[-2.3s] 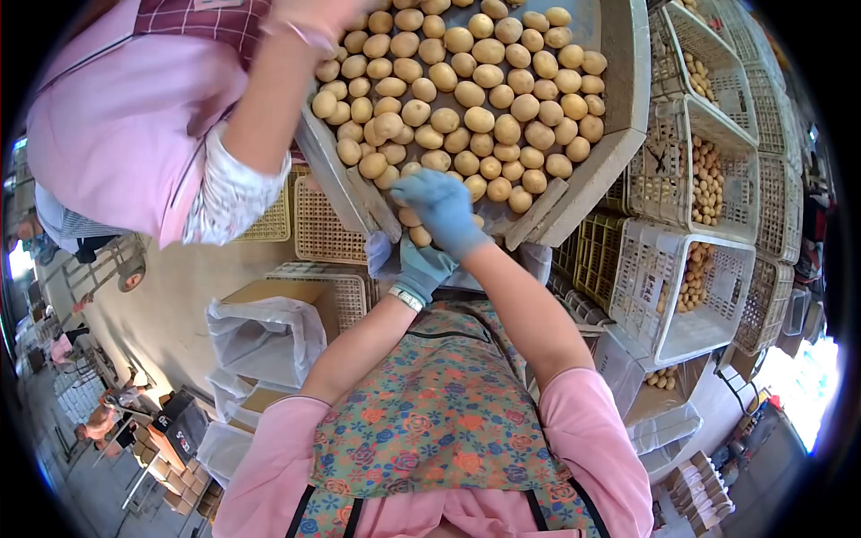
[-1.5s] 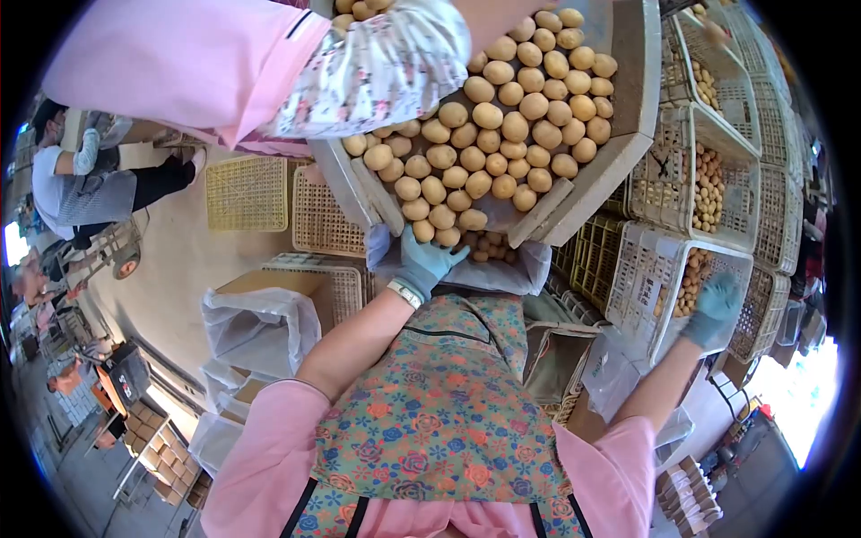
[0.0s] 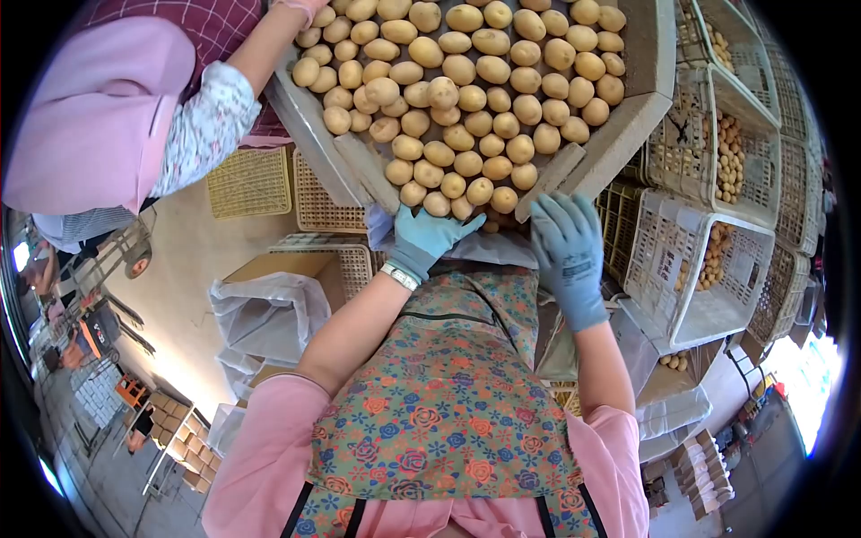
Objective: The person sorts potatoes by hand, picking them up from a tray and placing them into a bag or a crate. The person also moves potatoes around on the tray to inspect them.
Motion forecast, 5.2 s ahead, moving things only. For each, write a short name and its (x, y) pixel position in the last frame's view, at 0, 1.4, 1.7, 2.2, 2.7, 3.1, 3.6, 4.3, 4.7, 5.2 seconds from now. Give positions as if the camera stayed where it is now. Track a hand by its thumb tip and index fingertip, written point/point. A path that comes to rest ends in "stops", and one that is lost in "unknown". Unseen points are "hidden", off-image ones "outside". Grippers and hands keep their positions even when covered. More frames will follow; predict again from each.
oval yellow potato: hidden hidden hidden hidden hidden hidden (512, 169) (484, 223) (655, 380) (610, 302)
round tan potato: (443, 93) (443, 93) (443, 93) (443, 93) (443, 93) (437, 195) stops
left hand: (414, 181)/(449, 165) (409, 196)/(432, 188) (417, 201)/(436, 190) (428, 199)/(443, 175) (410, 188)/(448, 175) (417, 180)/(454, 167) (413, 183)/(454, 171) (412, 187)/(452, 175) (430, 180)/(460, 173) (435, 183)/(467, 169)
right hand: (539, 225)/(536, 197) (441, 221)/(429, 192) (457, 223)/(455, 203) (474, 215)/(465, 183) (481, 222)/(478, 196) (484, 164)/(485, 138) (516, 176)/(516, 155) (475, 234)/(490, 218) (668, 374)/(668, 367) (632, 297)/(617, 279)

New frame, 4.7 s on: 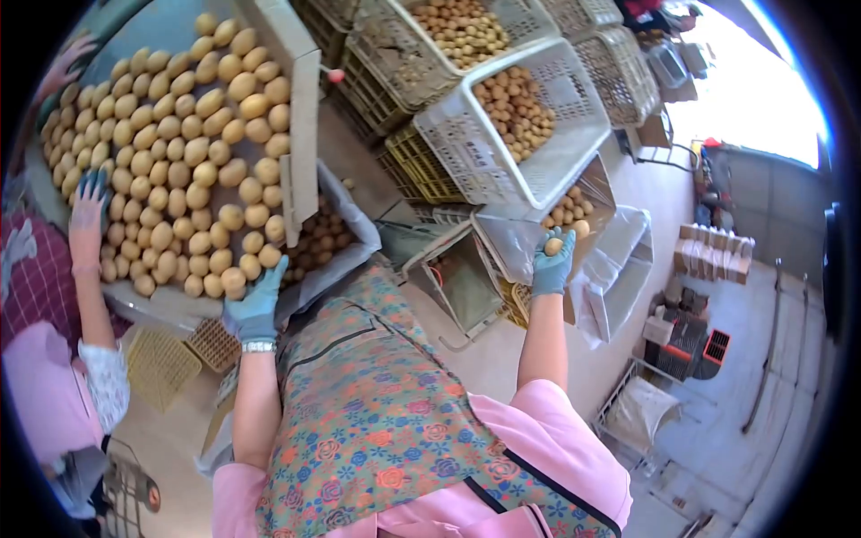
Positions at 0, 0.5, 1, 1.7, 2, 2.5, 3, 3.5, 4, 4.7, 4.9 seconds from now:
oval yellow potato: (553, 246) (385, 243) (367, 269) (349, 287) (332, 293) hidden hidden hidden hidden hidden hidden
left hand: (222, 275)/(241, 249) (219, 276)/(235, 245) (220, 277)/(237, 248) (228, 274)/(238, 243) (283, 259)/(245, 244) (237, 283)/(247, 261) (240, 288)/(236, 269) (280, 280)/(262, 270) (230, 288)/(241, 259) (220, 278)/(234, 250) (220, 271)/(233, 241)
right hand: (559, 231)/(555, 224) (404, 219)/(371, 221) (372, 249)/(356, 253) (343, 304)/(341, 229) (326, 314)/(321, 264) (273, 302)/(259, 284) (233, 266)/(218, 255) (247, 306)/(226, 296) (225, 307)/(217, 295) (247, 215)/(229, 194) (242, 205)/(232, 184)

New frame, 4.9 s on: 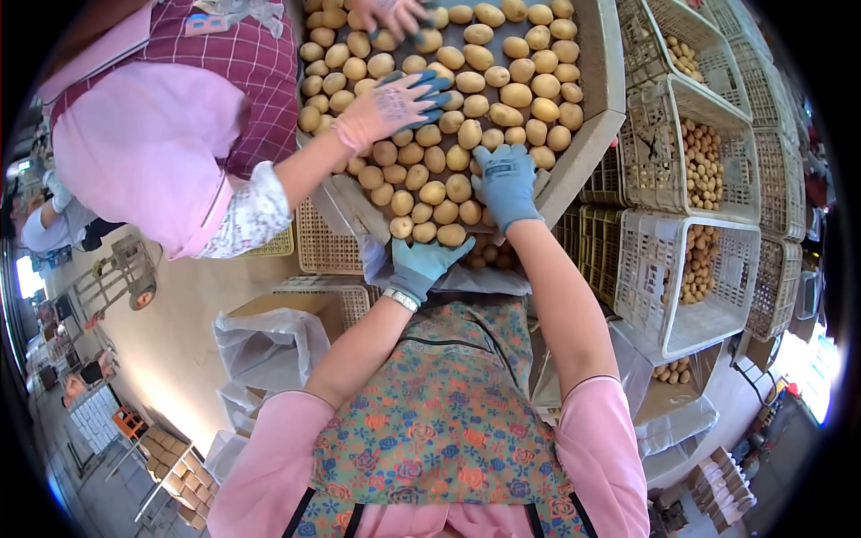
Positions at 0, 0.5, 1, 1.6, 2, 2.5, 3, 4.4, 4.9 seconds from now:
oblong yellow potato: hidden hidden hidden (443, 222) (454, 252) (474, 259) hidden hidden hidden
left hand: (430, 217)/(448, 199) (469, 244)/(457, 210) (394, 226)/(429, 217) (398, 225)/(434, 214) (400, 230)/(427, 228) (425, 227)/(441, 219) (401, 218)/(433, 204) (400, 218)/(431, 206) (395, 228)/(432, 216)
right hand: (481, 180)/(484, 156) (675, 356)/(670, 339) (450, 202)/(462, 191) (453, 224)/(446, 208) (473, 231)/(438, 235) (504, 246)/(473, 241) (622, 266)/(618, 253) (641, 332)/(637, 323) (430, 251)/(431, 228)

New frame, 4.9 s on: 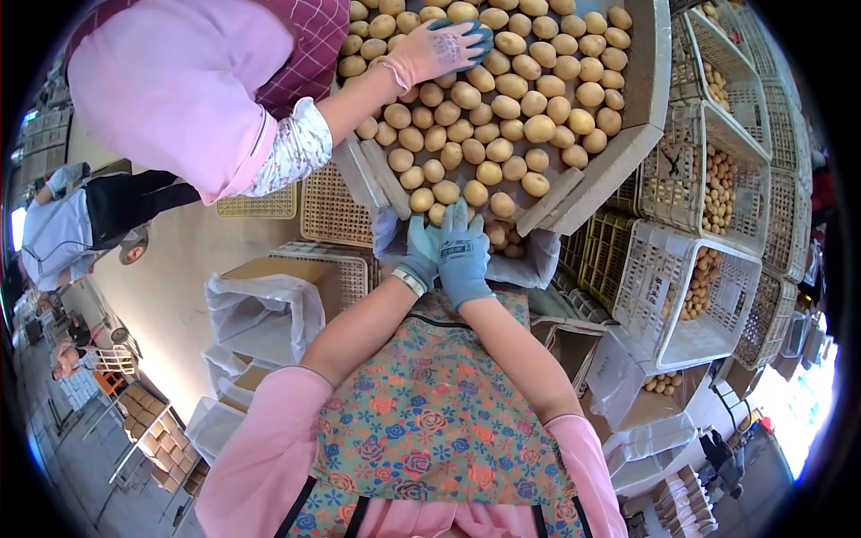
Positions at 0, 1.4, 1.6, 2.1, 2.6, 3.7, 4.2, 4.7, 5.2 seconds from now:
left hand: (415, 205)/(454, 197) (419, 201)/(447, 191) (422, 192)/(457, 179) (431, 197)/(459, 184) (427, 197)/(457, 188) (424, 201)/(449, 192) (418, 202)/(450, 194) (423, 197)/(458, 188) (423, 195)/(460, 188)
right hand: (450, 233)/(455, 210) (493, 170)/(518, 145) (407, 197)/(415, 165) (547, 233)/(551, 200) (542, 224)/(550, 189) (495, 217)/(503, 184) (480, 238)/(471, 209) (473, 169)/(465, 150) (476, 166)/(478, 144)

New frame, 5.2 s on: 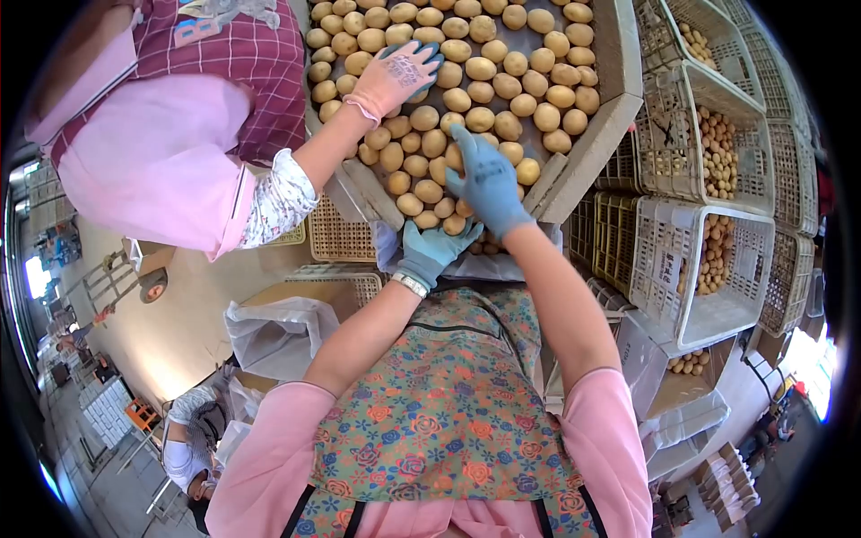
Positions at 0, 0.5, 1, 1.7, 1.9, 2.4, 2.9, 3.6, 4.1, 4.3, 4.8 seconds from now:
left hand: (413, 204)/(449, 192) (411, 204)/(444, 189) (415, 220)/(436, 200) (409, 213)/(443, 198) (421, 222)/(438, 201) (407, 214)/(435, 197) (409, 207)/(446, 198) (410, 208)/(440, 195) (459, 227)/(448, 203) (458, 228)/(447, 206) (453, 213)/(448, 194)
right hand: (456, 168)/(454, 146) (570, 116)/(583, 94) (403, 161)/(405, 151) (541, 190)/(544, 167) (513, 202)/(516, 180) (448, 228)/(434, 201) (451, 201)/(451, 179) (438, 213)/(418, 191) (408, 212)/(398, 201) (412, 204)/(399, 195) (407, 201)/(394, 189)

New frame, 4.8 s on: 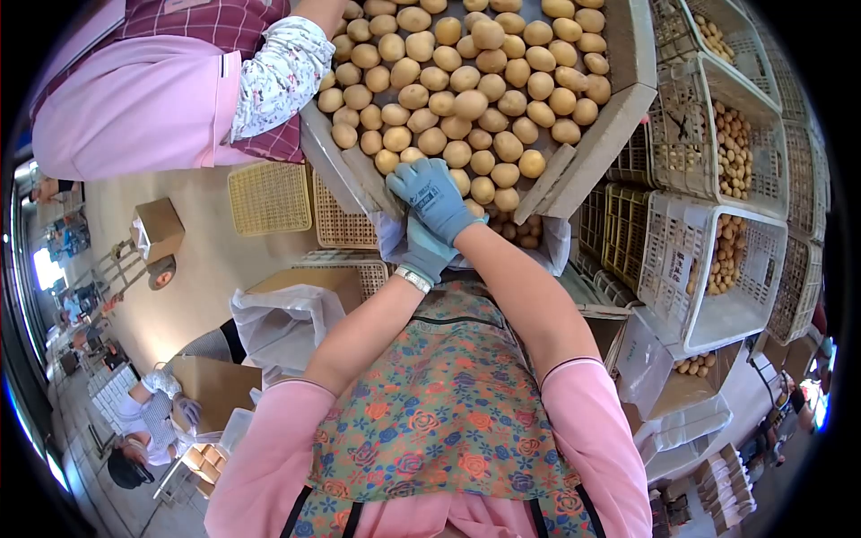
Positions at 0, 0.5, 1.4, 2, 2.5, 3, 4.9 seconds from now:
oval tan potato: hidden (478, 217) (612, 366) (634, 361) (633, 344) hidden hidden
left hand: (456, 204)/(453, 183) (421, 195)/(453, 183) (436, 177)/(462, 175) (433, 178)/(458, 176) (435, 184)/(462, 183) stops
right hand: (409, 191)/(396, 179) (509, 199)/(468, 187) (633, 365)/(631, 354) (654, 367)/(652, 350) (649, 340)/(645, 338) (662, 400)/(671, 389) (499, 243)/(498, 235)

